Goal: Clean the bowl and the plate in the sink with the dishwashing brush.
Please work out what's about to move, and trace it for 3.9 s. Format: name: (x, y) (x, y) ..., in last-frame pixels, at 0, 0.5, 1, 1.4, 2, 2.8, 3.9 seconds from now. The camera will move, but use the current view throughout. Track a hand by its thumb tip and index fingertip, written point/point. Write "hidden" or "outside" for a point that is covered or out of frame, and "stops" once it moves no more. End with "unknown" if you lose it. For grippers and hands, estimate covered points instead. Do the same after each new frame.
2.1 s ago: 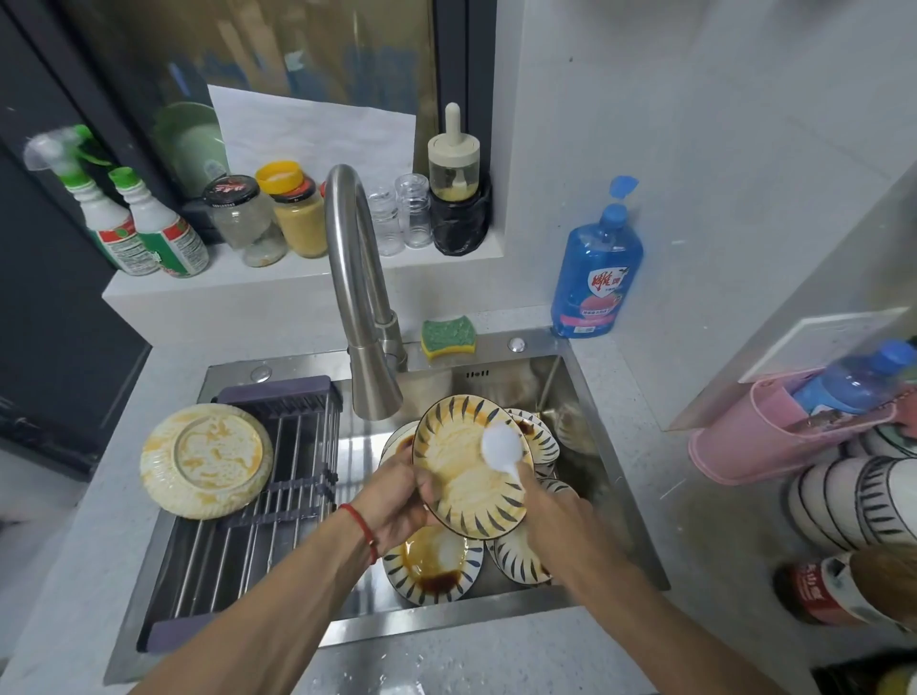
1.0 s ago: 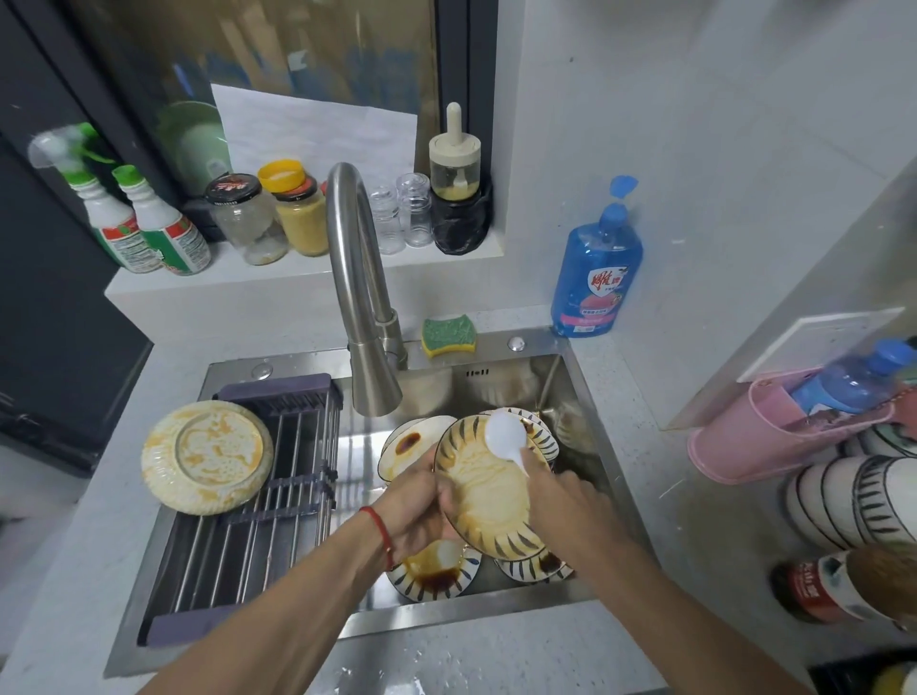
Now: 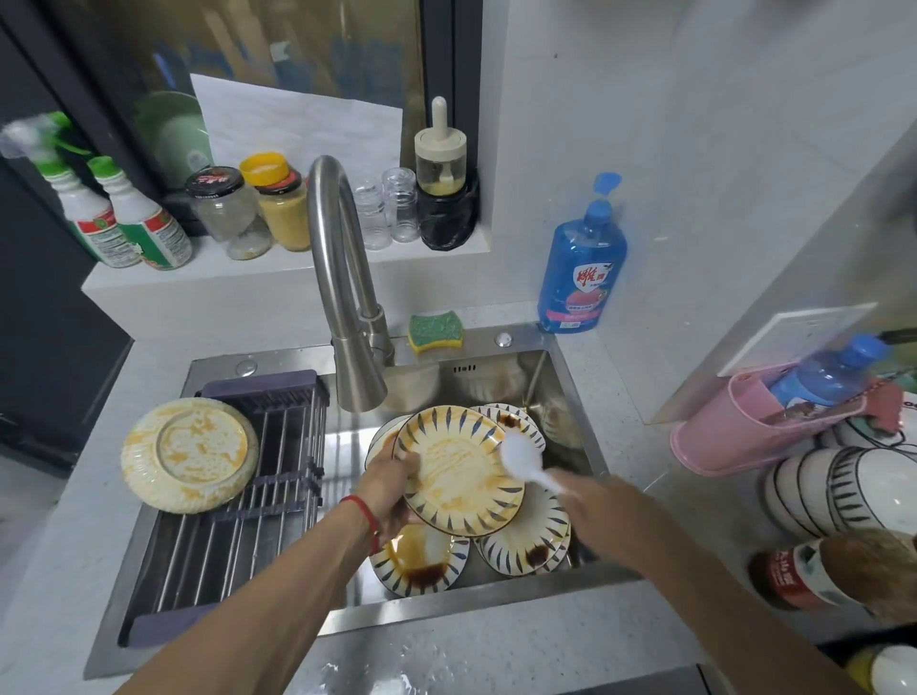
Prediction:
white dishwashing brush: (540, 476) (526, 413) (541, 416) (472, 425) (480, 438) (515, 465) (522, 477)
black-striped ceramic plate: (458, 470) (464, 463) (463, 438) (429, 440) (423, 455) (432, 461) (430, 467)
left hand: (416, 461)/(427, 452) (419, 459)/(443, 469) (465, 448)/(441, 417) (438, 443)/(424, 419) (433, 461)/(422, 423) (434, 480)/(422, 438) (424, 464)/(406, 445)
right hand: (558, 491)/(540, 472) (493, 481)/(514, 438) (532, 432)/(532, 404) (483, 445)/(469, 408) (500, 455)/(483, 428) (525, 471)/(511, 451) (533, 491)/(519, 462)

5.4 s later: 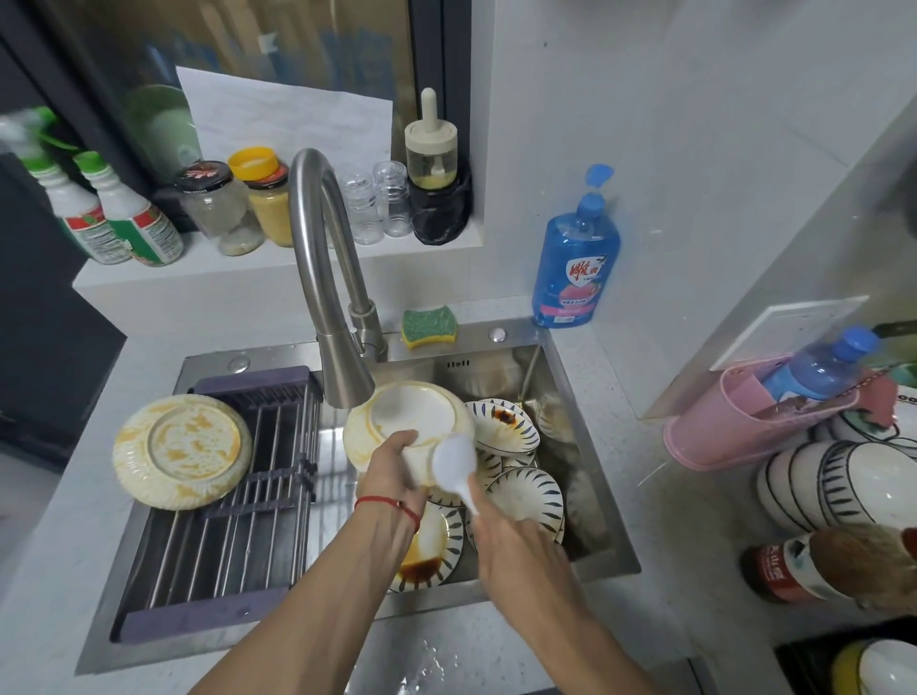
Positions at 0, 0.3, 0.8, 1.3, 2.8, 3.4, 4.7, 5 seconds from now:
white dishwashing brush: (464, 487) (489, 454) (450, 462) (456, 465) (463, 482) (525, 456) (441, 454) (392, 472)
black-striped ceramic plate: (408, 431) (429, 458) (430, 458) (429, 451) (418, 446) (456, 435) (400, 478) (364, 492)
left hand: (424, 437)/(424, 432) (435, 473)/(410, 439) (436, 481)/(416, 428) (437, 478)/(420, 421) (418, 464)/(410, 420) (465, 459)/(446, 423) (398, 491)/(405, 437) (372, 499)/(376, 449)
right hand: (480, 522)/(479, 458) (507, 472)/(494, 433) (466, 486)/(458, 441) (468, 494)/(462, 446) (483, 506)/(468, 456) (496, 434)/(490, 448) (456, 478)/(440, 427) (413, 498)/(396, 447)

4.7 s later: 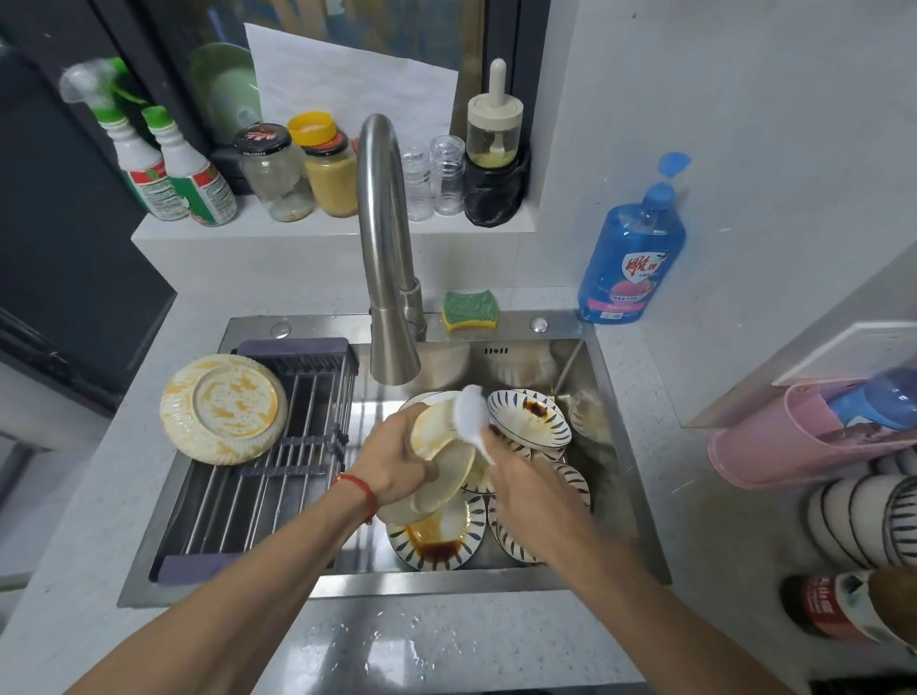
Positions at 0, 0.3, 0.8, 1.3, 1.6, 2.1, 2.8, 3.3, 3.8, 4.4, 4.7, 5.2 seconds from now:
white dishwashing brush: (480, 441) (429, 454) (406, 436) (435, 481) (449, 486) (505, 463) (519, 453) (490, 422) (495, 408) (535, 480) (529, 438) (514, 434)
black-striped ceramic plate: (433, 460) (397, 469) (268, 407) (237, 403) stops
white shallow bowl with thin black rim: (426, 401) (426, 401) (426, 401) (426, 401) (426, 401) (428, 421) (437, 427) (474, 451) (483, 445) (484, 454) (489, 445) (488, 444)
left hand: (432, 472)/(442, 419) (405, 477)/(412, 429) (273, 408)/(251, 377) (249, 385)/(211, 383) (235, 395)/(202, 381) (419, 453)/(414, 468) (422, 481)/(414, 448) (446, 493)/(455, 445) (446, 488)/(468, 445) (443, 489)/(464, 437) (448, 488)/(471, 438) (448, 488)/(473, 424)
right hand: (494, 467)/(481, 413) (448, 482)/(434, 429) (409, 456)/(409, 417) (439, 498)/(438, 463) (452, 503)/(449, 469) (509, 478)/(502, 453) (528, 470)/(517, 434) (495, 470)/(494, 413) (513, 448)/(497, 389) (565, 517)/(530, 471) (554, 477)/(535, 419) (529, 477)/(516, 413)

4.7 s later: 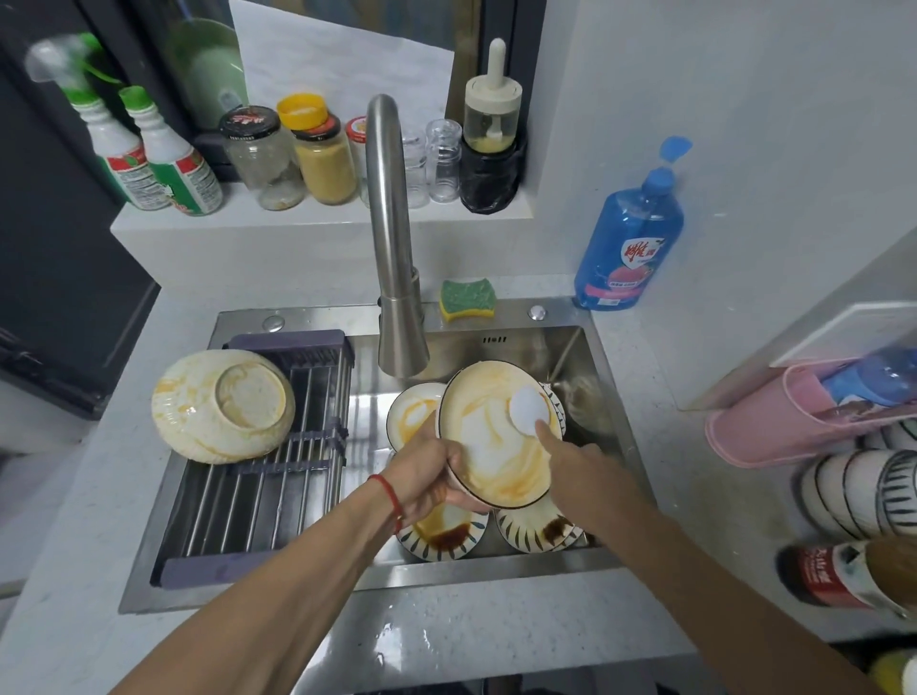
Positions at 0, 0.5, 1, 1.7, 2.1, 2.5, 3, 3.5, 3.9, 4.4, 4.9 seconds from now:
white dishwashing brush: (537, 426) (523, 422) (521, 432) (512, 484) (464, 434) (506, 481) (519, 468) (489, 444) (514, 452) (552, 440) (590, 396)
white shallow bowl with thin black rim: (497, 434) (497, 434) (488, 439) (483, 432) (500, 414) (496, 423) (487, 431) (498, 452) (493, 443) (474, 439) (515, 416)
left hand: (459, 478)/(478, 428) (459, 478)/(480, 414) (454, 479)/(476, 411) (456, 470)/(464, 406) (462, 427)/(482, 427) (461, 441)/(469, 422) (450, 461)/(465, 415) (459, 479)/(484, 430) (456, 474)/(471, 420) (426, 449)/(437, 415) (481, 388)/(474, 396)
right hand: (563, 463)/(542, 406) (539, 465)/(524, 401) (546, 474)/(523, 410) (541, 530)/(512, 466) (494, 472)/(462, 419) (551, 506)/(508, 468) (562, 501)/(524, 456) (533, 486)/(495, 426) (552, 491)/(513, 432) (563, 476)/(552, 439) (544, 437)/(558, 424)

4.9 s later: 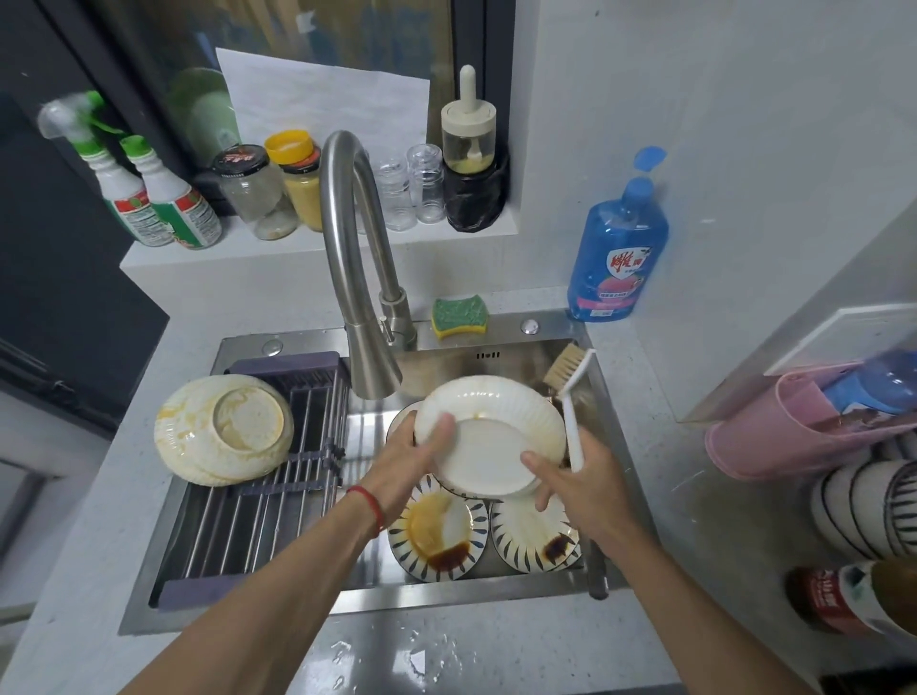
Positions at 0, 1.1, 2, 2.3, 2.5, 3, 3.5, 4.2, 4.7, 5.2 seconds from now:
white dishwashing brush: (569, 413) (523, 425) (535, 454) (530, 464) (525, 464) (519, 477) (507, 463) (502, 472) (502, 442) (502, 438)
white shallow bowl with thin black rim: (489, 436) (464, 438) (451, 455) (440, 442) (440, 440) (430, 442) (436, 436) (431, 440) (456, 452) (456, 466)
left hand: (457, 408)/(456, 414) (459, 455)/(458, 417) (448, 471)/(434, 428) (440, 454)/(421, 416) (438, 449)/(421, 415) (428, 446)/(425, 434) (443, 438)/(439, 433) (439, 442)/(439, 437) (462, 467)/(437, 424) (458, 484)/(441, 424)
right hand: (523, 455)/(539, 442) (532, 438)/(521, 434) (554, 464)/(539, 471) (550, 474)/(534, 479) (546, 471)/(531, 463) (539, 491)/(520, 447) (530, 494)/(521, 430) (516, 517)/(512, 445) (520, 470)/(505, 421) (518, 480)/(508, 417)

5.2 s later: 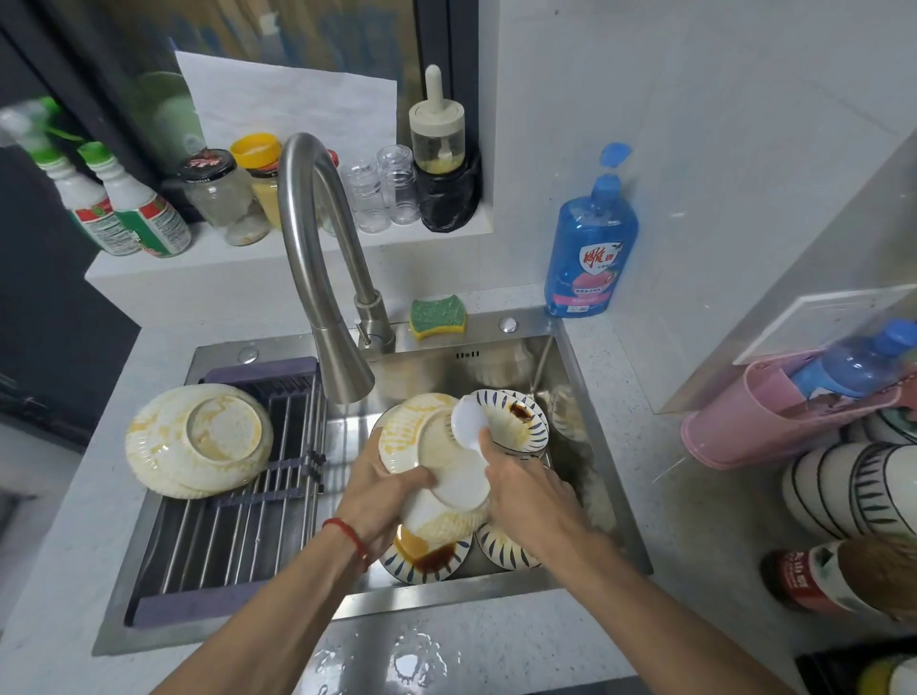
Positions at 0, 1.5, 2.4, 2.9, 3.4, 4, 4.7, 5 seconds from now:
white dishwashing brush: (479, 437) (479, 432) (510, 467) (538, 445) (495, 419) (459, 451) (477, 460) (448, 478)
white shallow bowl with thin black rim: (434, 467) (441, 468) (432, 444) (461, 443) (432, 437) (416, 460) (405, 461) (362, 482)
left hand: (436, 485)/(418, 426) (438, 480)/(429, 421) (427, 460)/(420, 416) (470, 468)/(442, 416) (431, 465)/(434, 412) (425, 481)/(436, 431) (394, 494)/(410, 447) (347, 507)/(360, 455)
right hand: (496, 478)/(484, 416) (503, 475)/(488, 408) (521, 480)/(508, 431) (510, 415)/(508, 420) (505, 439)/(493, 404) (478, 471)/(463, 424) (496, 470)/(477, 441) (462, 489)/(445, 467)

